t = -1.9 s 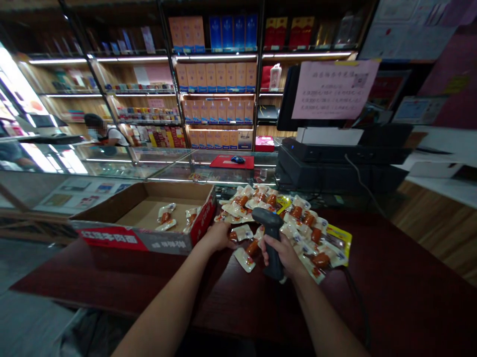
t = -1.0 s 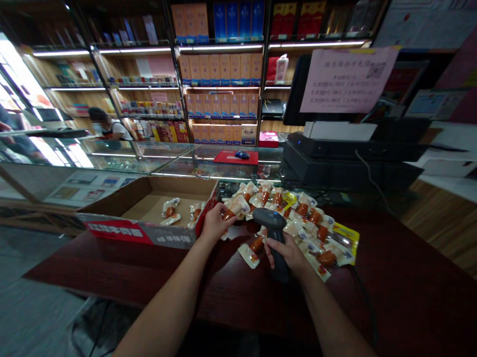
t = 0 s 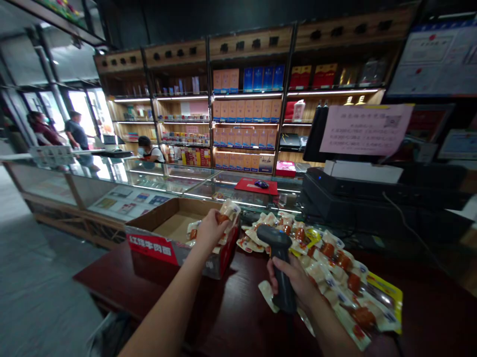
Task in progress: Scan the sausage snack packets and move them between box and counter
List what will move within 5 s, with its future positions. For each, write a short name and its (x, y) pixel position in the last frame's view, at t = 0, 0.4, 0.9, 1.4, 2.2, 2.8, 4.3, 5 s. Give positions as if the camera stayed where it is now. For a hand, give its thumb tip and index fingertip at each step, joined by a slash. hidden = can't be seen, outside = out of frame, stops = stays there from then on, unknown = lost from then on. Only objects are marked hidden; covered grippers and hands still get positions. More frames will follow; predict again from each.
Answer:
dark gray barcode scanner: (280, 264) (254, 255) (294, 259) (319, 263) (304, 268) (303, 269) (295, 258) (304, 260)
sausage snack packet: (225, 216) (211, 237) (211, 237) (211, 237) (211, 237) (211, 237) hidden hidden
sausage snack packet: hidden hidden (267, 227) (281, 229) (258, 234) (260, 232) (201, 230) (201, 230)
left hand: (226, 221)/(221, 216) (211, 218)/(203, 212) (266, 233)/(262, 236) (275, 227)/(274, 230) (250, 233)/(248, 236) (250, 232)/(250, 235) (261, 237)/(261, 228) (255, 234)/(261, 223)
right hand: (271, 256)/(271, 264) (244, 250)/(245, 252) (283, 252)/(286, 260) (309, 256)/(308, 264) (294, 263)/(293, 259) (293, 263)/(294, 271) (285, 251)/(285, 256) (297, 253)/(294, 260)

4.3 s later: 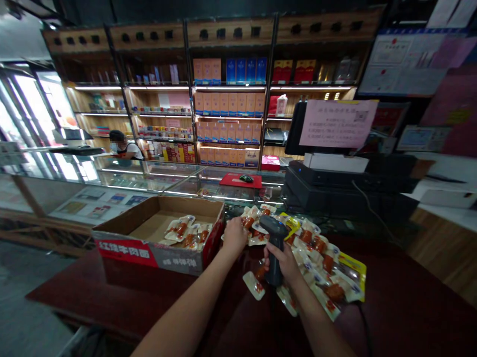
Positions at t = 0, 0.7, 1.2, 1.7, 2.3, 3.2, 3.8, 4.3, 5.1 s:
dark gray barcode scanner: (275, 247) (284, 248) (280, 250) (276, 253) (273, 253) (228, 247) (277, 247) stops
sausage snack packet: (248, 220) (247, 219) (239, 220) (241, 219) (241, 217) (188, 230) stops
left hand: (245, 230)/(244, 221) (239, 228)/(245, 217) (235, 227)/(236, 225) (234, 228)/(237, 223) (236, 225)/(238, 219) (199, 220)/(195, 220) (242, 228)/(233, 221) (231, 223)/(230, 227) (227, 223)/(226, 227)
right hand: (266, 242)/(266, 246) (277, 242)/(275, 250) (272, 245)/(272, 244) (267, 249)/(266, 247) (264, 249)/(265, 257) (216, 244)/(219, 241) (268, 242)/(269, 241) stops

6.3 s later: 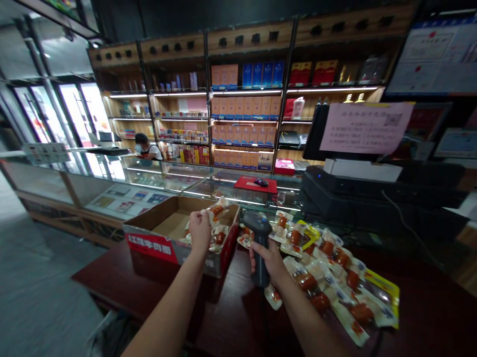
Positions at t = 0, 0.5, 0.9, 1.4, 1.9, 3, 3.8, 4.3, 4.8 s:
dark gray barcode scanner: (259, 246) (254, 252) (290, 255) (310, 257) (311, 257) (298, 264) (275, 252) (253, 255) (289, 256)
sausage snack packet: (216, 210) (209, 229) (209, 236) (209, 236) (209, 236) (209, 236) hidden hidden hidden
sausage snack packet: (282, 220) (282, 220) (282, 220) (282, 220) hidden (255, 226) (219, 209) (203, 228) (200, 233)
left hand: (205, 210)/(205, 214) (211, 226)/(209, 217) (263, 234)/(263, 230) (281, 225)/(274, 226) unknown
right hand: (250, 241)/(252, 249) (244, 246)/(246, 250) (279, 248)/(281, 256) (302, 251)/(300, 249) (303, 251)/(302, 252) (288, 259)/(288, 256) (265, 247)/(267, 255) (242, 251)/(244, 256) (279, 250)/(280, 255)

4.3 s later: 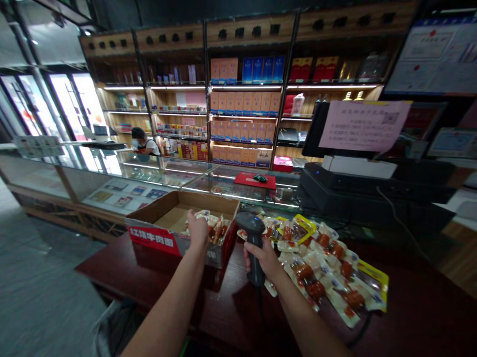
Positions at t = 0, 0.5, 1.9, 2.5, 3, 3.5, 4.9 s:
dark gray barcode scanner: (254, 246) (288, 247) (299, 252) (297, 252) (274, 241) (258, 239) (294, 248)
sausage snack packet: hidden (262, 241) (259, 222) (260, 223) (241, 210) hidden (214, 232)
left hand: (205, 217)/(196, 209) (265, 244)/(260, 244) (254, 226)/(249, 224) (255, 226)/(250, 225) (232, 215)/(229, 209) unknown
right hand: (243, 242)/(245, 247) (278, 242)/(279, 247) (291, 246)/(290, 244) (289, 246)/(288, 241) (265, 236)/(266, 244) (248, 234)/(250, 240) (286, 241)/(284, 239)

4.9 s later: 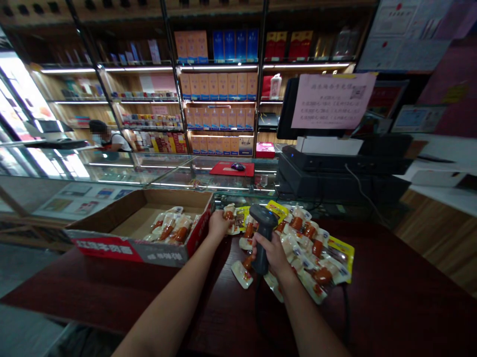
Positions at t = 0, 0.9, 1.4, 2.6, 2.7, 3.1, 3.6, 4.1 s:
dark gray barcode scanner: (263, 237) (264, 237) (261, 240) (223, 232) (226, 232) (249, 233) (266, 239) (267, 239)
sausage snack packet: (230, 215) (226, 214) (225, 214) (183, 218) stops
sausage snack packet: hidden hidden hidden (181, 230) (181, 230) (181, 230) (228, 219) (222, 209)
left hand: (231, 221)/(226, 215) (215, 215)/(217, 216) (214, 214)/(217, 216) (175, 221)/(181, 210) (179, 222)/(185, 222) (218, 217)/(221, 209) (232, 230)/(223, 222) (221, 214)/(219, 214)
right hand: (254, 232)/(255, 229) (254, 234)/(255, 229) (251, 236)/(254, 235) (211, 228)/(214, 224) (214, 227)/(218, 230) (239, 226)/(242, 229) (258, 232)/(259, 229) (257, 234)/(259, 228)

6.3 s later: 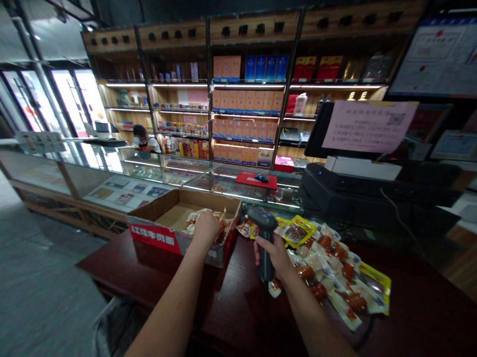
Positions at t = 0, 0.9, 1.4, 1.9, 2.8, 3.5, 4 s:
dark gray barcode scanner: (265, 241) (298, 252) (298, 253) stops
sausage snack packet: (246, 228) (249, 225) (261, 222) (263, 218) (262, 248) (264, 266) (270, 284)
left hand: (215, 218)/(214, 214) (252, 230)/(248, 229) (251, 233)/(250, 227) (254, 224)/(251, 222) (248, 217)/(255, 219) (268, 243)/(253, 231) (267, 269)/(250, 262)
right hand: (255, 235)/(255, 236) (291, 246)/(289, 242) (290, 247)/(288, 242) stops

